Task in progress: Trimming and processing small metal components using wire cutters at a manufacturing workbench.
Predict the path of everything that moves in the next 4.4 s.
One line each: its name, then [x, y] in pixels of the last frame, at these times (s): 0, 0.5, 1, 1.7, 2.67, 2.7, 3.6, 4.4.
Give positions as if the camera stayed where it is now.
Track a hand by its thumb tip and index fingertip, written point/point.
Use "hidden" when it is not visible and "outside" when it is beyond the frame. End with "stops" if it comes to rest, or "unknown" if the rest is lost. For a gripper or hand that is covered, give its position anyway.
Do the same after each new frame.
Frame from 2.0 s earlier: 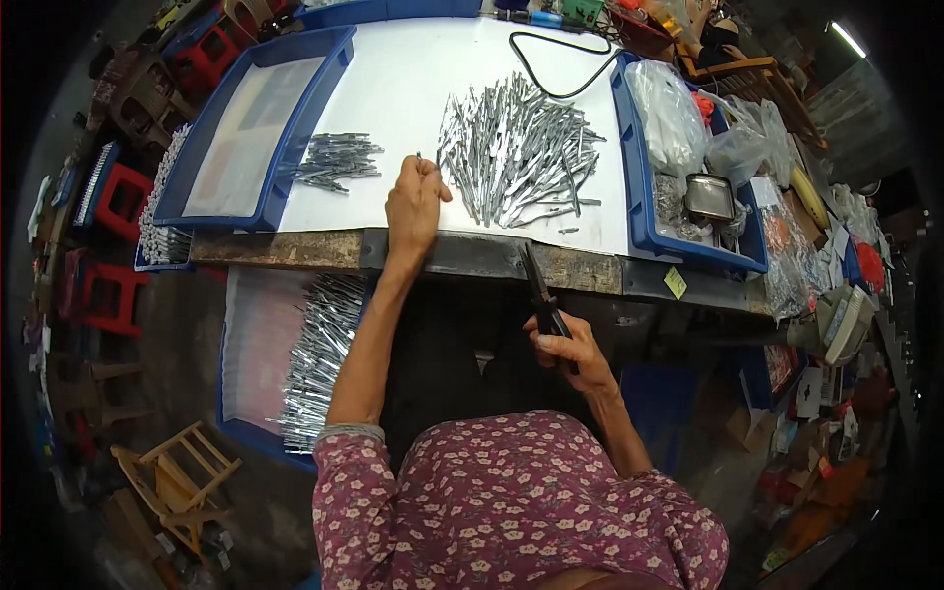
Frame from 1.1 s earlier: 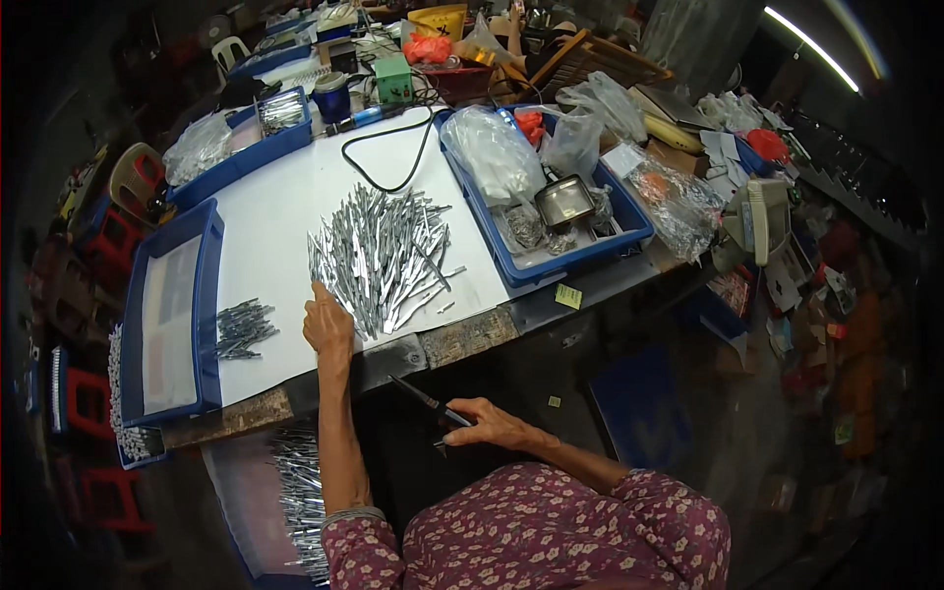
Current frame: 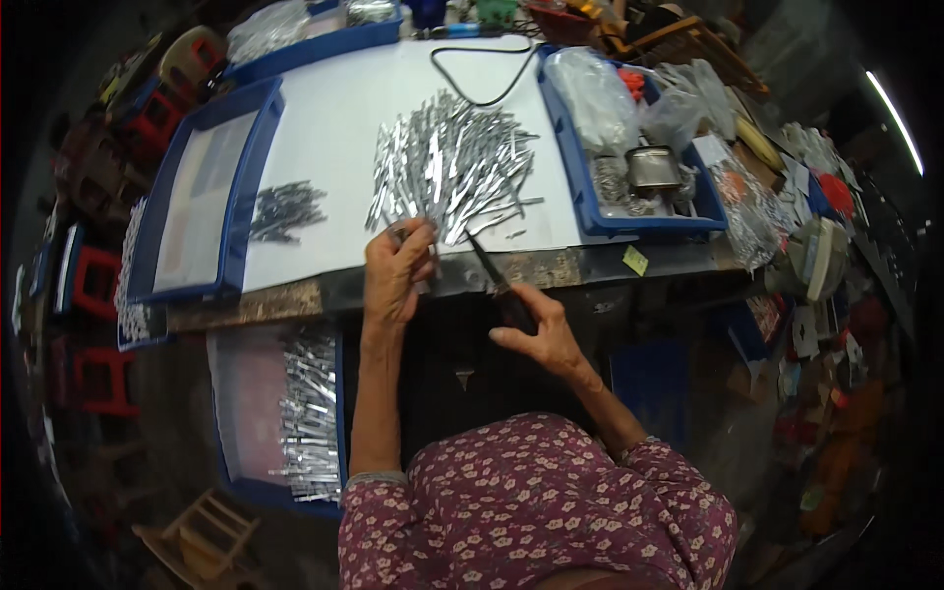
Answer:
black long-nose pliers: [501, 288] [492, 289] [494, 293] [501, 308] [489, 341] [489, 341] [480, 346] [498, 304]
bunch of thin metal strips: [413, 243] [418, 271] [418, 273] [459, 259] [298, 191] [299, 190] hidden hidden
bunch of thin metal strips: hidden hidden hidden hidden hidden hidden [369, 209] [427, 254]
left hand: [427, 226]/[430, 225] [430, 254]/[439, 246] [439, 263]/[442, 255] [454, 265]/[456, 248] [288, 200]/[293, 189] [290, 201]/[297, 189] [366, 229]/[364, 208] [419, 246]/[435, 234]
right hand: [495, 336]/[502, 298] [498, 315]/[510, 279] [497, 320]/[509, 288] [521, 345]/[497, 340] [498, 377]/[487, 367] [498, 377]/[487, 368] [483, 385]/[483, 368] [491, 350]/[497, 310]

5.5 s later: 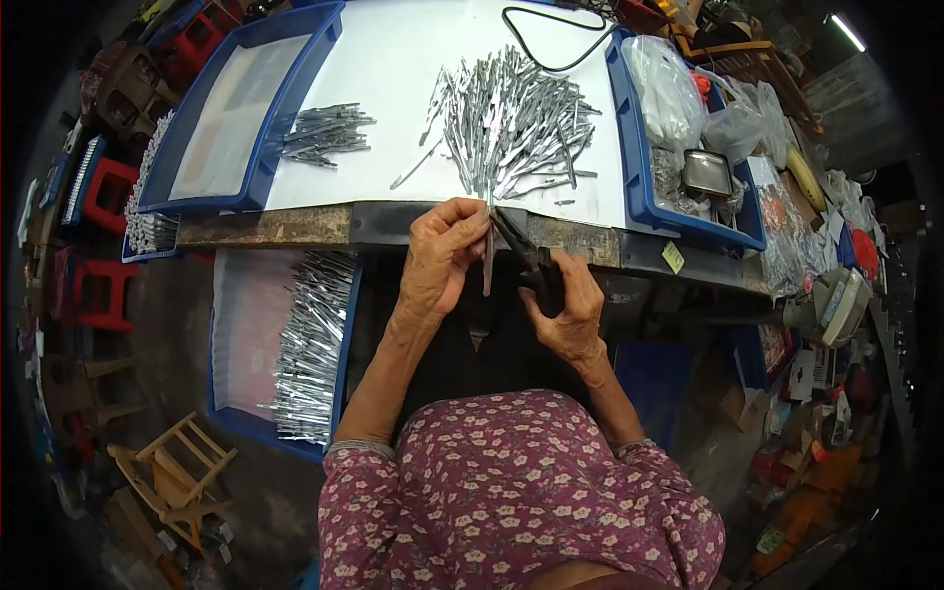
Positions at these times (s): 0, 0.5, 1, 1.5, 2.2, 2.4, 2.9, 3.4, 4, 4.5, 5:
black long-nose pliers: [533, 261] [535, 282] [529, 284] [512, 297] [538, 253] [535, 255] [536, 259] [545, 285] [528, 292] [520, 297] [519, 297]
bunch of thin metal strips: [488, 248] [499, 216] [447, 162] [455, 181] [468, 215] [468, 221] [473, 228] [519, 248] hidden hidden hidden
left hand: [481, 213]/[489, 210] [495, 223]/[494, 220] [446, 172]/[447, 171] [420, 155]/[414, 140] [479, 194]/[488, 198] [482, 202]/[491, 201] [491, 211]/[495, 212] [499, 231]/[504, 217] [454, 146]/[443, 145] [440, 152]/[429, 137] [424, 148]/[413, 136]
right hand: [530, 288]/[551, 255] [524, 329]/[529, 302] [528, 318]/[514, 307] [506, 337]/[503, 318] [522, 293]/[545, 256] [526, 289]/[550, 254] [525, 290]/[549, 260] [543, 330]/[535, 314] [533, 324]/[512, 315] [521, 331]/[507, 322] [516, 331]/[505, 323]

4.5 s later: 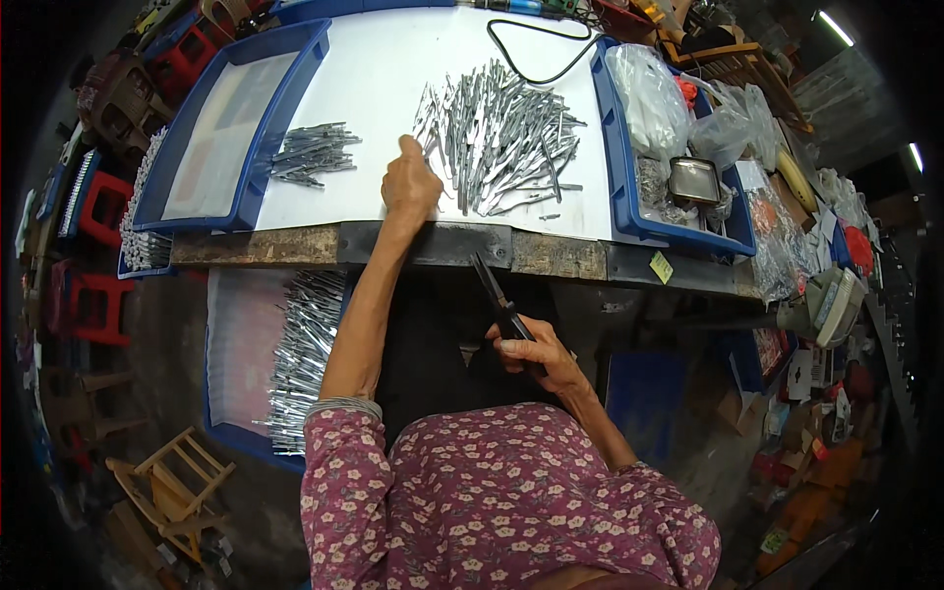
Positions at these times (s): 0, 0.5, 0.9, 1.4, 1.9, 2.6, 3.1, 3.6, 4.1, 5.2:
black long-nose pliers: [506, 313] [504, 313] [510, 303] [520, 255] [511, 246] [530, 288] [518, 299] [500, 316] [494, 324] [502, 256]
bunch of thin metal strips: hidden hidden [406, 162] [429, 197] [440, 213] [500, 233] [408, 151] hidden hidden [431, 229]
left hand: [424, 170]/[413, 155] [408, 166]/[397, 154] [423, 164]/[421, 155] [446, 178]/[450, 180] [451, 194]/[455, 188] [477, 238]/[491, 219] [419, 162]/[416, 166] [427, 162]/[423, 155] [423, 161]/[418, 153] [438, 219]/[444, 207]
right hand: [506, 347]/[494, 338] [502, 347]/[492, 339] [503, 344]/[499, 329] [501, 297]/[519, 260] [508, 274]/[528, 241] [538, 334]/[521, 319] [517, 332]/[505, 323] [501, 350]/[492, 341] [493, 356]/[488, 345] [500, 288]/[520, 252]

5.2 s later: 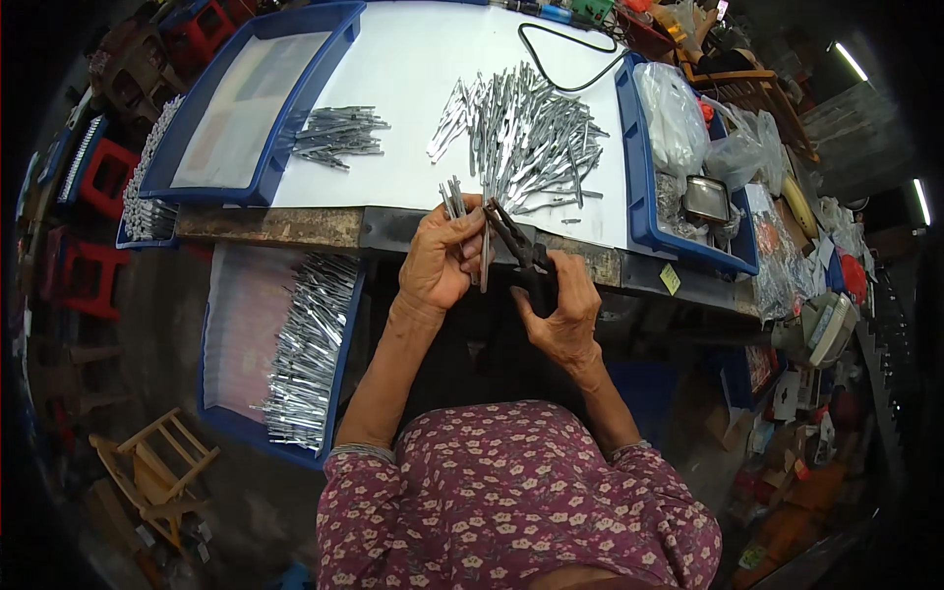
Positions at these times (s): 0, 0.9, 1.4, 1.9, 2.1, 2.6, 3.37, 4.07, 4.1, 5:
black long-nose pliers: [528, 255] [545, 295] [537, 309] [531, 322] [526, 324] [512, 340] [501, 345] [491, 348] [491, 348] [501, 343]
bunch of thin metal strips: [462, 221] [515, 258] [398, 89] [363, 108] [367, 110] hidden hidden hidden hidden hidden
left hand: [470, 212]/[477, 202] [500, 246]/[508, 229] [388, 103]/[397, 95] [353, 108]/[366, 99] [356, 111]/[362, 107] [467, 107]/[462, 89] [457, 161]/[460, 142] [440, 168]/[440, 154] [439, 167]/[441, 153] [432, 159]/[429, 143]
right hand: [522, 287]/[547, 252] [549, 348]/[530, 327] [545, 344]/[521, 330] [535, 358]/[520, 345] [526, 360]/[514, 348] [510, 377]/[507, 363] [502, 383]/[501, 364] [494, 386]/[495, 365] [493, 386]/[495, 366] [501, 382]/[496, 355]

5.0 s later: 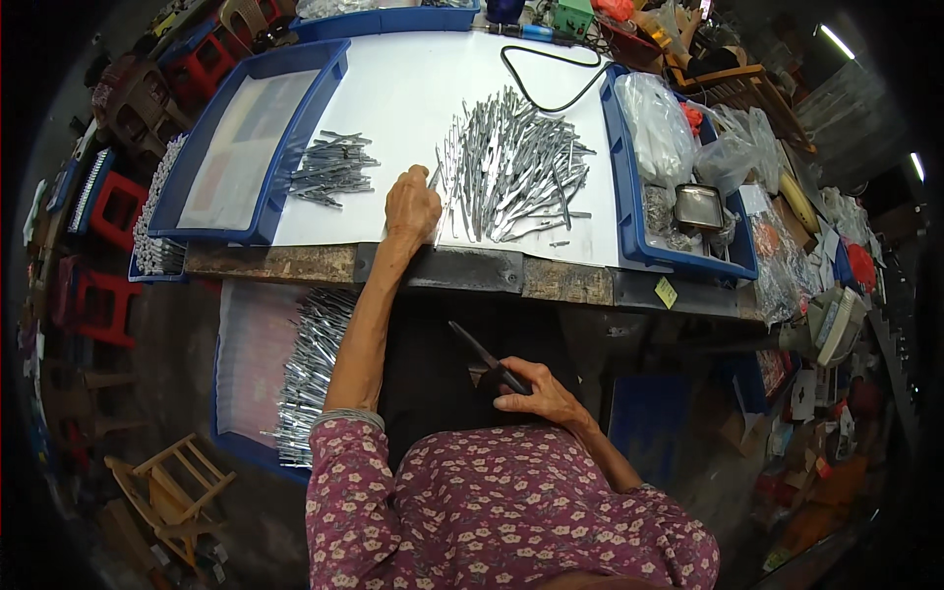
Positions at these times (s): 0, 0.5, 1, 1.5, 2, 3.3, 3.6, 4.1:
black long-nose pliers: [497, 367] [526, 320] [536, 260] [569, 255] [537, 301] [532, 324] [522, 337] [531, 316]
bunch of thin metal strips: [434, 180] [453, 223] [504, 258] [502, 256] [489, 290] [459, 214] stops
left hand: [424, 191]/[420, 176] [459, 210]/[459, 209] [504, 263]/[506, 257] [502, 260]/[504, 256] [477, 256]/[485, 256] [468, 233]/[470, 225] [451, 203]/[436, 189] [464, 208]/[468, 202]
right hand: [497, 406]/[493, 379] [513, 364]/[516, 337] [533, 293]/[548, 262] [552, 288]/[571, 261] [537, 329]/[555, 296] [537, 364]/[517, 348] [523, 371]/[510, 360] [513, 357]/[522, 329]

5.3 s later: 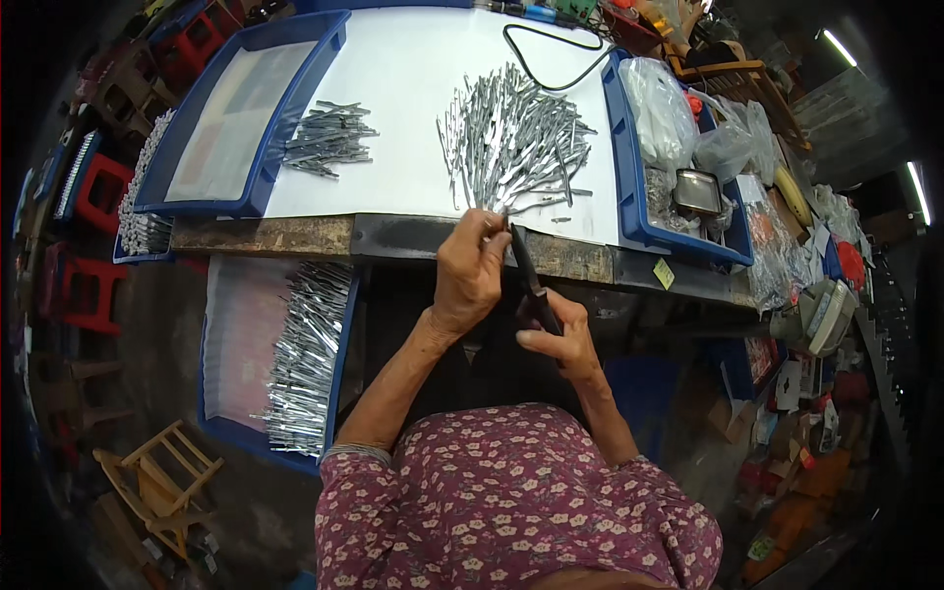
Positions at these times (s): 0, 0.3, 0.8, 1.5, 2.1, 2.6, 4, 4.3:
black long-nose pliers: [534, 289] [541, 304] [510, 320] [501, 333] [522, 250] [523, 265] [521, 326] [519, 342]
bunch of thin metal strips: [501, 223] [519, 236] [427, 123] [428, 125] [456, 215] [462, 230] [433, 106] [437, 112]
left hand: [505, 234]/[503, 227] [506, 249]/[514, 237] [431, 129]/[424, 131] [425, 140]/[417, 133] [465, 194]/[473, 189] [472, 211]/[479, 206] [440, 117]/[427, 120] [445, 132]/[429, 121]
right hand: [522, 335]/[529, 313] [544, 341]/[528, 331] [507, 358]/[501, 345] [496, 371]/[498, 351] [513, 288]/[536, 255] [519, 291]/[541, 263] [523, 359]/[511, 351] [519, 373]/[512, 366]

